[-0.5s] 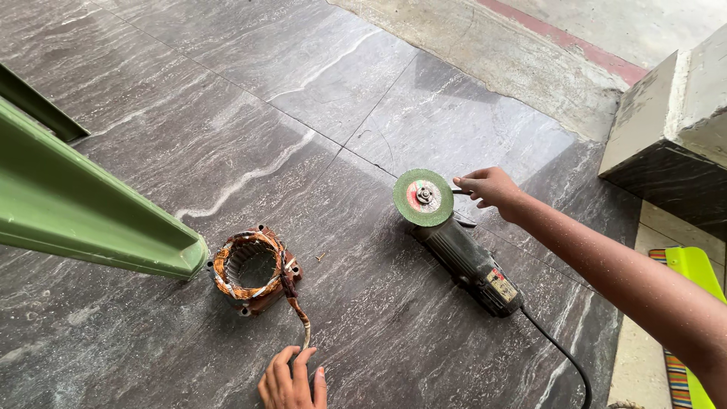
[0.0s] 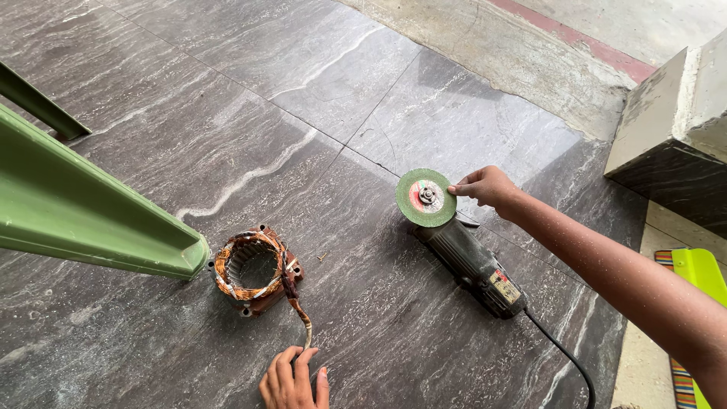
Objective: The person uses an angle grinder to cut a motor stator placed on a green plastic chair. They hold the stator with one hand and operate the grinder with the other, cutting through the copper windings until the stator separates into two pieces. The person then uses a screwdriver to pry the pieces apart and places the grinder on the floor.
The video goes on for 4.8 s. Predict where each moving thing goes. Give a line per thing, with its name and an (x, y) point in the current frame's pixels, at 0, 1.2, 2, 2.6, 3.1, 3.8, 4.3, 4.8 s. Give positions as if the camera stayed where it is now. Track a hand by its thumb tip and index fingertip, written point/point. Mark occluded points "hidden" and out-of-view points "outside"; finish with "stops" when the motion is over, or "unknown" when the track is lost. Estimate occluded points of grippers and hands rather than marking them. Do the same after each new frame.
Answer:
angle grinder with green disc: (463, 250) (463, 250) (463, 250) (429, 242) (432, 245) (447, 223) (444, 222) (456, 233)
white sheathed cable: (308, 341) (308, 341) (308, 341) (308, 341) (308, 341) (308, 341) (308, 341) (276, 289)
left hand: (320, 374)/(313, 348) (322, 374)/(314, 350) (330, 375)/(322, 348) (441, 308)/(417, 303) (447, 322)/(432, 300) (437, 321)/(437, 287) (383, 317)/(393, 289) (287, 296)/(295, 300)
right hand: (444, 191)/(454, 194) (430, 226)/(400, 165) (463, 256)/(485, 239) (419, 277)/(426, 271) (455, 244)/(407, 240) (465, 234)/(417, 220) (444, 245)/(417, 230) (452, 262)/(429, 232)

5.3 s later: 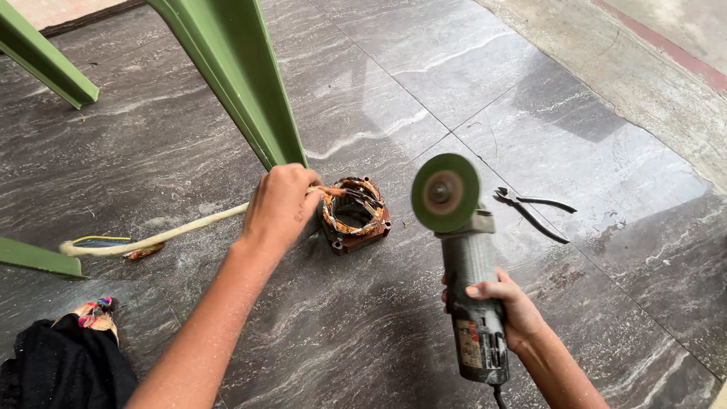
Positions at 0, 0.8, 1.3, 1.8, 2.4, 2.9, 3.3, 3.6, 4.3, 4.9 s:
angle grinder with green disc: (468, 270) (446, 253) (444, 251) (441, 253) (570, 261) (581, 296) (537, 269) (517, 238) (465, 213) (452, 193)
white sheathed cable: (216, 217) (209, 262) (210, 257) (187, 259) (170, 335) (133, 346) (249, 272) stops
left hand: (324, 190)/(322, 187) (315, 212)/(309, 203) (316, 206)/(309, 199) (293, 198)/(290, 191) (290, 219)/(288, 217) (179, 242)/(146, 222) (478, 359)/(498, 293) (485, 305)/(514, 283) (453, 269)/(454, 259) (430, 248)/(437, 237)
right hand: (472, 291)/(458, 271) (439, 268)/(436, 242) (437, 267)/(437, 244) (434, 269)/(436, 243) (572, 278)/(552, 260) (591, 308)/(556, 279) (551, 287)/(514, 250) (532, 251)/(497, 222) (479, 216)/(448, 206) (448, 211)/(449, 218)

